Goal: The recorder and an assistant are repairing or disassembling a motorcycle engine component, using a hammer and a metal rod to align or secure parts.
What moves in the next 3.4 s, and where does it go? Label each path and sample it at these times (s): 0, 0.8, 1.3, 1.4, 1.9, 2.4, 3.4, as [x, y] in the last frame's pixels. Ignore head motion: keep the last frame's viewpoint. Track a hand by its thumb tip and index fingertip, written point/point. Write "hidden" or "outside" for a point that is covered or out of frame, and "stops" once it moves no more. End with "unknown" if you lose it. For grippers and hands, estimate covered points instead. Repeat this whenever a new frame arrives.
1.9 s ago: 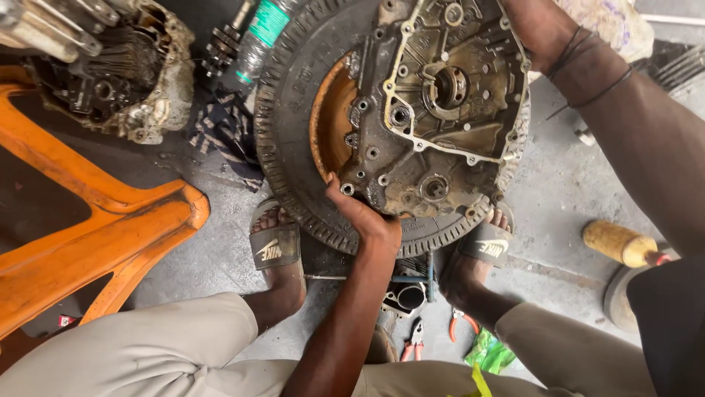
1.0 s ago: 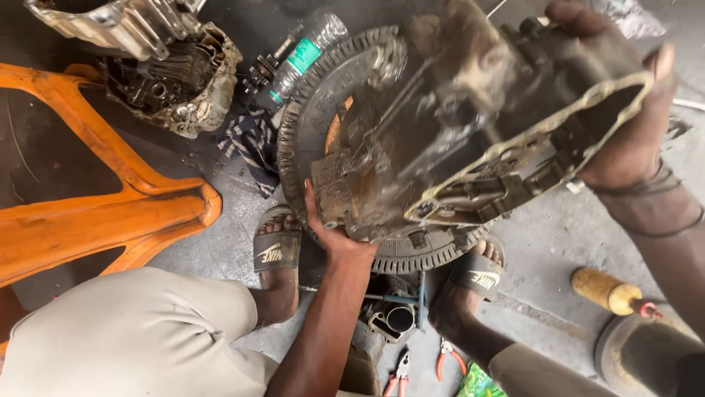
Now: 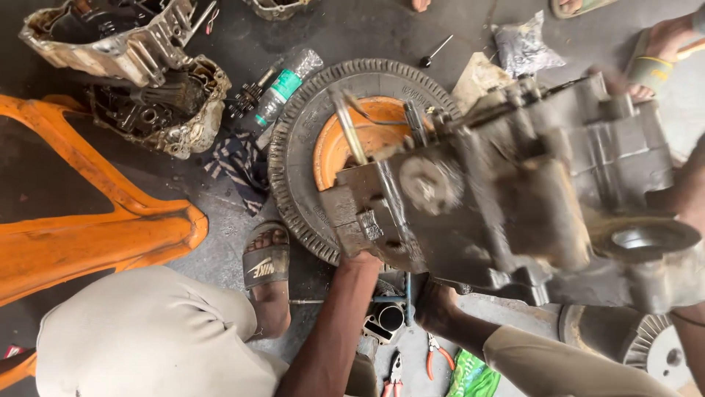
metal engine crankcase half: [512, 196] [491, 227] [439, 209] [428, 199] [391, 189] [387, 189] [390, 179]
left hand: [339, 191]/[364, 179] [299, 169]/[327, 158] [313, 193]/[337, 164] [314, 182]/[334, 158] [301, 157]/[315, 156] [302, 160]/[313, 155] [305, 160]/[317, 148]

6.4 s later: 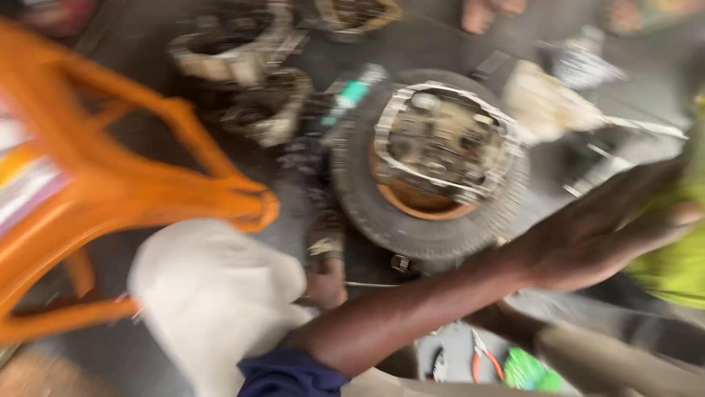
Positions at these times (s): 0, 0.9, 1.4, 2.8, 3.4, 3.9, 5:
neon yellow and navy cloth: hidden [563, 190] [623, 165] [500, 203] [557, 241] [495, 276] [472, 290]

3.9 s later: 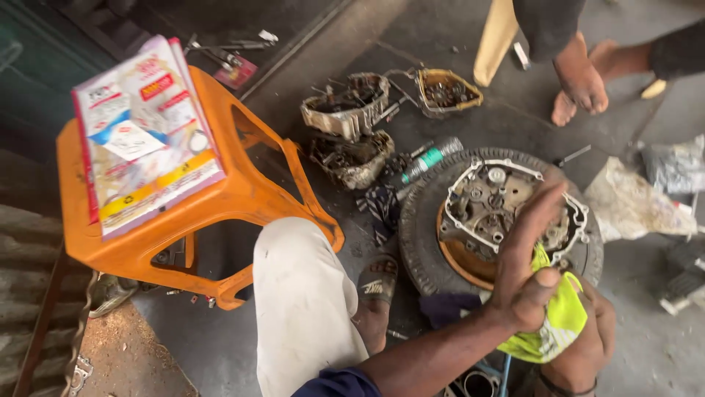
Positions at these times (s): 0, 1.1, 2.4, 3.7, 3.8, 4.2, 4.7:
neon yellow and navy cloth: [545, 314] [518, 312] [574, 328] [598, 306] [582, 294] [520, 263] hidden
left hand: [545, 266]/[550, 184] [523, 204]/[545, 178] outside [617, 268]/[629, 263] [590, 236]/[608, 232] [441, 190]/[433, 181] [456, 214]/[467, 191]
right hand: [577, 294]/[559, 286] [518, 306]/[533, 271] [549, 308]/[537, 283] [606, 312]/[616, 288] [561, 303]/[576, 277] [622, 309]/[611, 297] outside

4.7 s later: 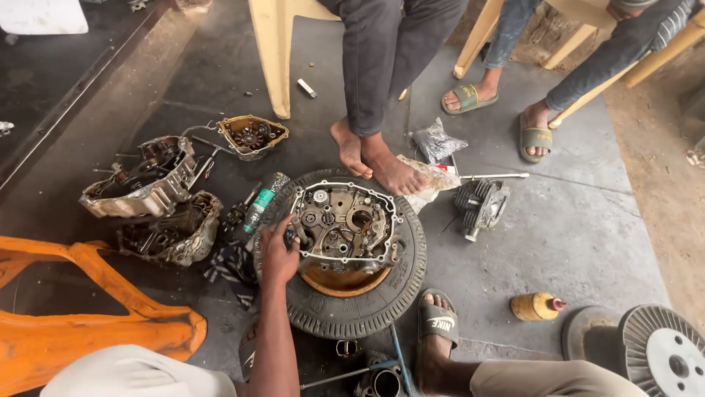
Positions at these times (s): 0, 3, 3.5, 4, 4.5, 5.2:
metal-handled hammer: hidden [454, 78] [454, 78] [465, 104] [436, 132] [320, 224]
left hand: [295, 243]/[294, 217] [282, 239]/[271, 234] [279, 235]/[269, 229] [276, 239]/[269, 236] [283, 238]/[275, 232] [283, 228]/[281, 224]

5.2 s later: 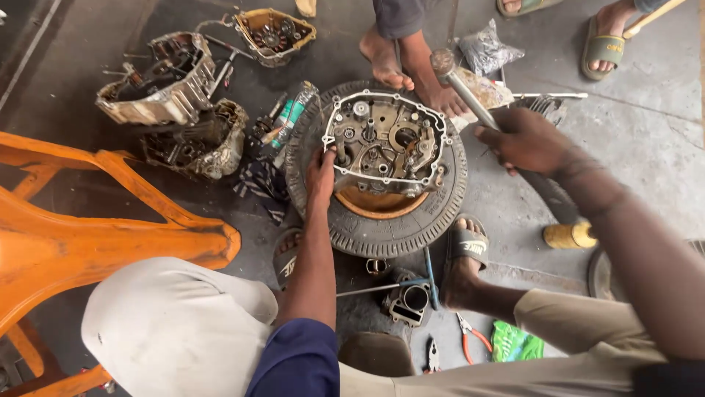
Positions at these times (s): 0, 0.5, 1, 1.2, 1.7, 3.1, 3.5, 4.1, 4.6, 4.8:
metal-handled hammer: [496, 127] [457, 134] [446, 167] [444, 169] [438, 156] [447, 110] [445, 110] [445, 118] [436, 150] [430, 149]
left hand: [331, 148]/[326, 144] [334, 149]/[316, 148] [338, 160]/[325, 173] [341, 160]/[331, 183] [345, 185]/[343, 164] [344, 161]/[331, 174] [340, 162]/[329, 174] [340, 159]/[332, 172] [362, 168]/[343, 174] [363, 162]/[346, 183]
right hand: [477, 130]/[491, 150] [467, 169]/[464, 161] [439, 175]/[436, 163] [441, 171]/[437, 154] [447, 174]/[446, 149] [449, 167]/[440, 134] [445, 161]/[440, 128] [443, 167]/[433, 135] [445, 166]/[440, 135] [445, 163]/[439, 134]

